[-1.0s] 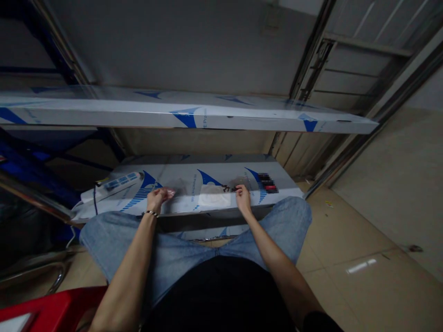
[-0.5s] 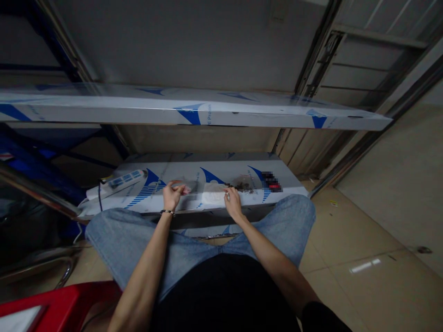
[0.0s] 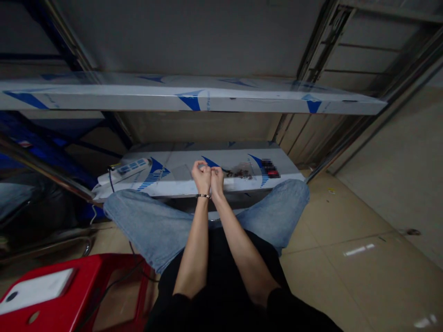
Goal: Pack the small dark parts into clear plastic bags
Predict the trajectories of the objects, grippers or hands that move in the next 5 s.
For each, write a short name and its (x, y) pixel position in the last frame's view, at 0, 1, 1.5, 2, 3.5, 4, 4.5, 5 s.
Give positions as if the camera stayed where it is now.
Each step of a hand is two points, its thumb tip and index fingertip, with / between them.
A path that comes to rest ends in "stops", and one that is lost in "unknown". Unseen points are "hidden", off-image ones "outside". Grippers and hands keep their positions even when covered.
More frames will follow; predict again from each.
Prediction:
clear plastic bag: (208, 170) (216, 175) (216, 181) (218, 183) (213, 175) (212, 177) (215, 176) (218, 175)
left hand: (208, 168)/(205, 164) (216, 180)/(218, 163) (219, 183)/(225, 176) unknown
right hand: (212, 167)/(213, 168) (218, 177)/(216, 174) (216, 181)/(216, 179) (217, 182)/(215, 184) (217, 166)/(217, 167) (211, 175)/(211, 176) (214, 174)/(213, 175) (220, 164)/(220, 168)

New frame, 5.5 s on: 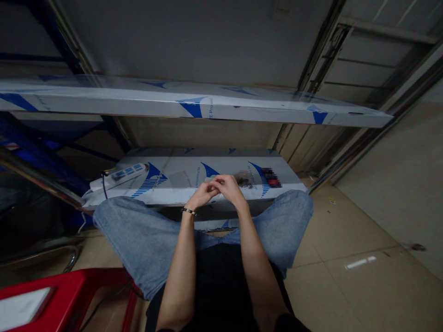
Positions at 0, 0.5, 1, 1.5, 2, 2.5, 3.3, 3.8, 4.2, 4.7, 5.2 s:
clear plastic bag: (215, 187) (209, 189) (209, 199) (215, 183) (210, 186) (210, 189) (208, 188) (207, 191) (209, 191) (208, 190) (203, 190)
small dark part: hidden hidden hidden hidden hidden hidden (231, 183) (220, 165) (212, 184) (208, 184) (201, 197)
left hand: (220, 191)/(221, 192) (214, 193)/(218, 192) (216, 208)/(216, 209) (213, 195)/(214, 194) (216, 189)/(216, 183) (219, 190)/(216, 188) (220, 187)/(215, 185) (220, 190)/(215, 189) (220, 192)/(218, 192) (219, 189)/(219, 187) (204, 177)/(205, 174)
right hand: (212, 182)/(212, 186) (202, 190)/(209, 200) (198, 203)/(214, 207) (223, 174)/(220, 178) (236, 183)/(234, 180) (233, 184)/(232, 183) (231, 185)/(231, 183) (219, 166)/(220, 166) (212, 186)/(212, 185) (212, 181)/(208, 181) (207, 194)/(203, 190)

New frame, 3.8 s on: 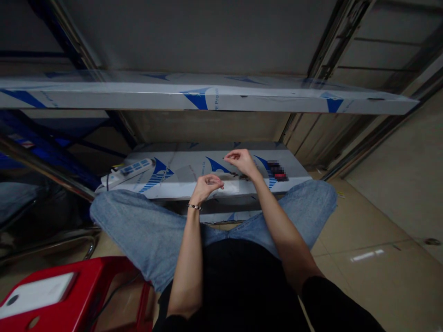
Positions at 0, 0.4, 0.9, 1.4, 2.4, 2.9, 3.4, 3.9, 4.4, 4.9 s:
small dark part: (225, 159) (217, 178) (213, 178) (207, 191) (208, 189) (213, 195) (213, 193) (215, 191) stops
left hand: (225, 183)/(221, 183) (226, 186)/(224, 186) (225, 182)/(224, 181) (209, 171)/(210, 168) (220, 173)/(218, 173) (224, 178)/(223, 178) (222, 177)/(220, 177) (222, 173)/(220, 172) stops
right hand: (224, 160)/(225, 160) (217, 179)/(218, 179) (218, 175)/(214, 175) (213, 188)/(209, 184) (239, 185)/(237, 180) (236, 178)/(236, 178) (235, 178)/(235, 177) (234, 176)/(234, 173) (236, 177)/(234, 175) (237, 178)/(235, 176)

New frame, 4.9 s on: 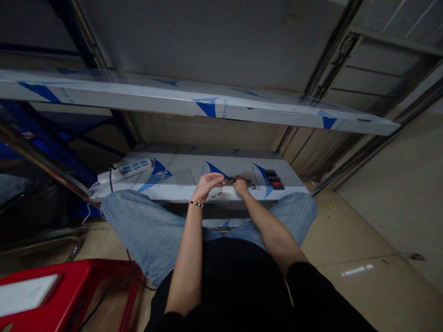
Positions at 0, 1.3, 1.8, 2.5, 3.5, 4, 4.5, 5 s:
clear plastic bag: (216, 187) (217, 188) (218, 186) (213, 190) (215, 190) (214, 189) (214, 189) (207, 189)
small dark part: (234, 181) (217, 177) (217, 177) hidden hidden hidden hidden hidden
small dark part: hidden hidden hidden (235, 179) (225, 172) (217, 177) hidden hidden
left hand: (224, 178)/(224, 178) (225, 189)/(224, 189) (226, 187)/(223, 183) (219, 180)/(217, 178) (227, 186)/(222, 182) (225, 186)/(223, 181) (225, 183)/(222, 180) (218, 182)/(214, 181)
right hand: (236, 184)/(233, 182) (218, 176)/(217, 177) (215, 179)/(217, 180) (238, 179)/(236, 177) (226, 169)/(226, 167) (217, 176)/(217, 177) (228, 171)/(225, 173) (234, 179)/(233, 179)

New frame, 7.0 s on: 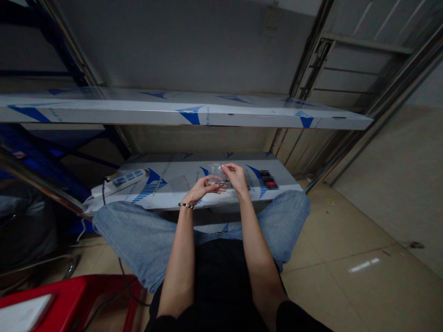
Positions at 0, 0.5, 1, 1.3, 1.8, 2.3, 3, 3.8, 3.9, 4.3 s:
clear plastic bag: (217, 175) (221, 172) (222, 166) (216, 172) (212, 177) (213, 175) (207, 180) (209, 182) (209, 181) (214, 188)
left hand: (221, 185)/(222, 181) (221, 182)/(221, 182) (227, 179)/(226, 178) (211, 170)/(212, 169) (204, 170)/(206, 173) (206, 168)/(208, 172) (207, 169)/(207, 174) (209, 170)/(208, 177) (209, 171)/(208, 177) (212, 177)/(211, 182)
right hand: (222, 165)/(223, 167) (228, 163)/(229, 167) (227, 161)/(226, 166) (221, 167)/(221, 170) (218, 169)/(218, 172) (219, 166)/(218, 170) (209, 169)/(210, 174) (210, 170)/(212, 174) (209, 171)/(211, 175) (213, 175)/(213, 179)

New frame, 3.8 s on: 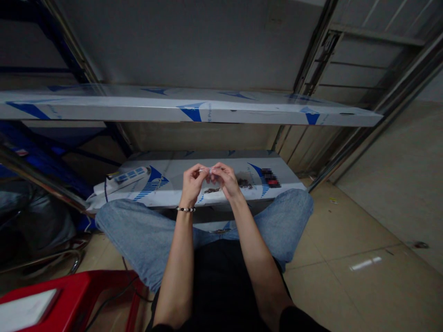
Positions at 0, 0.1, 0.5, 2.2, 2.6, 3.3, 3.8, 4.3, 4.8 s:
clear plastic bag: (210, 182) (211, 181) (215, 187) (242, 178) stops
clear plastic bag: hidden hidden hidden hidden hidden (195, 184) (201, 186) (206, 179) (201, 175)
left hand: (210, 169)/(210, 176) (211, 170)/(209, 176) (213, 176)/(213, 181) (212, 184)/(211, 188) (201, 177)/(200, 182) (151, 195)/(153, 192) (194, 178)/(197, 179) (206, 181)/(201, 177) (202, 177)/(196, 173)
right hand: (212, 170)/(213, 173) (211, 170)/(212, 174) (214, 174)/(214, 179) (244, 174)/(248, 174) (218, 190)/(221, 178) (194, 194)/(191, 188) (208, 185)/(208, 179) (212, 184)/(214, 174) (208, 182)/(209, 180)

